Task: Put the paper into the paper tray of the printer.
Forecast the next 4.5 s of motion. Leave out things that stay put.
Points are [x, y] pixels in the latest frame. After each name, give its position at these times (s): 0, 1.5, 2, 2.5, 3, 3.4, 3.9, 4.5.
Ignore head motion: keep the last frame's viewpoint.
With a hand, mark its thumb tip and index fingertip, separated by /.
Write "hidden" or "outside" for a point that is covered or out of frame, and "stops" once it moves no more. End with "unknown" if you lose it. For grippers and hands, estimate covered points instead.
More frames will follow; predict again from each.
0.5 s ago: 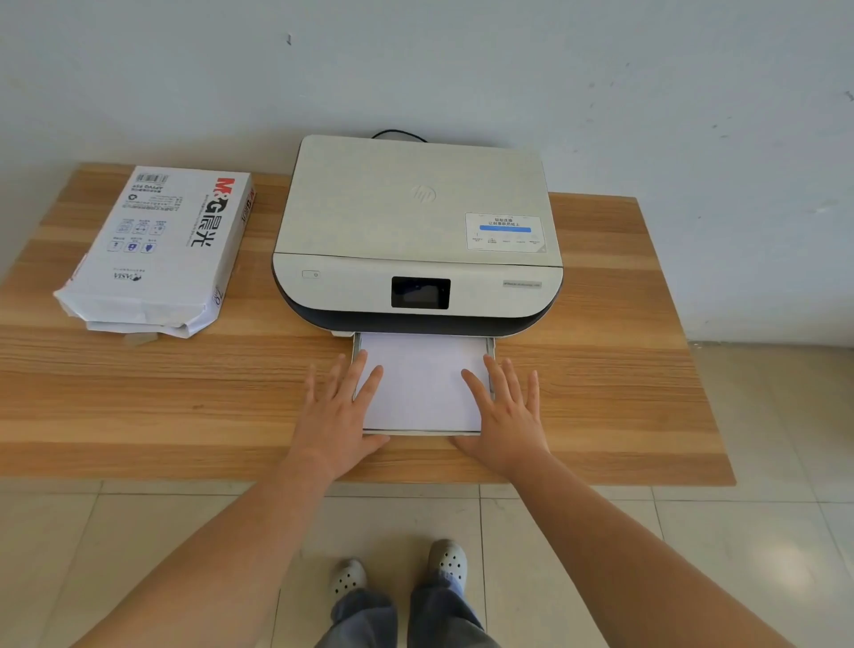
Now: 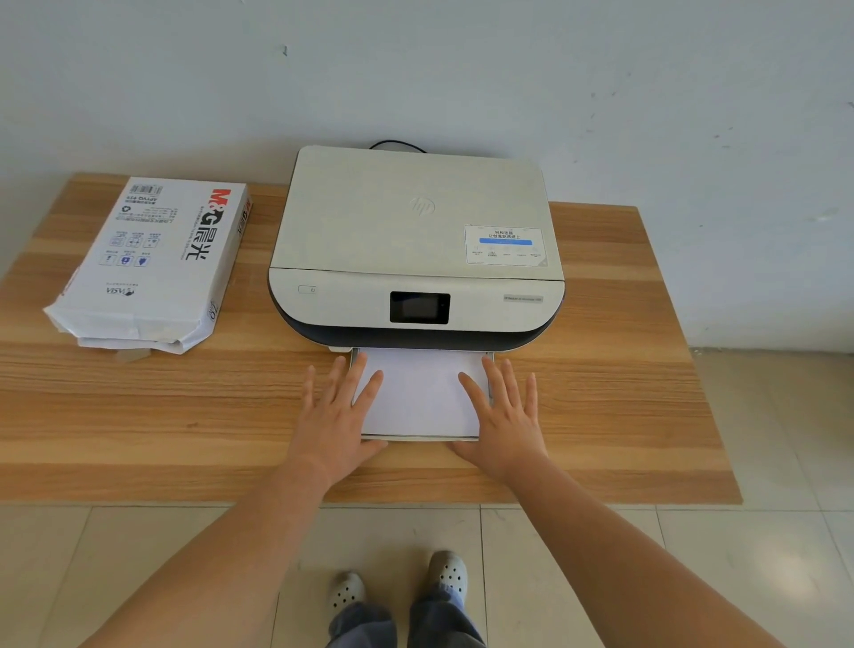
printer paper tray loaded with white paper: [422, 395] [419, 360] [418, 358] [418, 354] [417, 351] stops
left hand: [390, 434]/[377, 365] [379, 379]/[375, 305] [374, 376]/[374, 303] [375, 366]/[375, 304] [367, 362]/[375, 306] [369, 357]/[376, 304] [367, 361]/[374, 307] [390, 352]/[383, 299]
right hand: [448, 437]/[464, 368] [455, 379]/[463, 306] [454, 376]/[463, 303] [454, 366]/[462, 303] [454, 361]/[462, 303] [458, 356]/[461, 301] [457, 356]/[463, 303] [446, 354]/[462, 294]

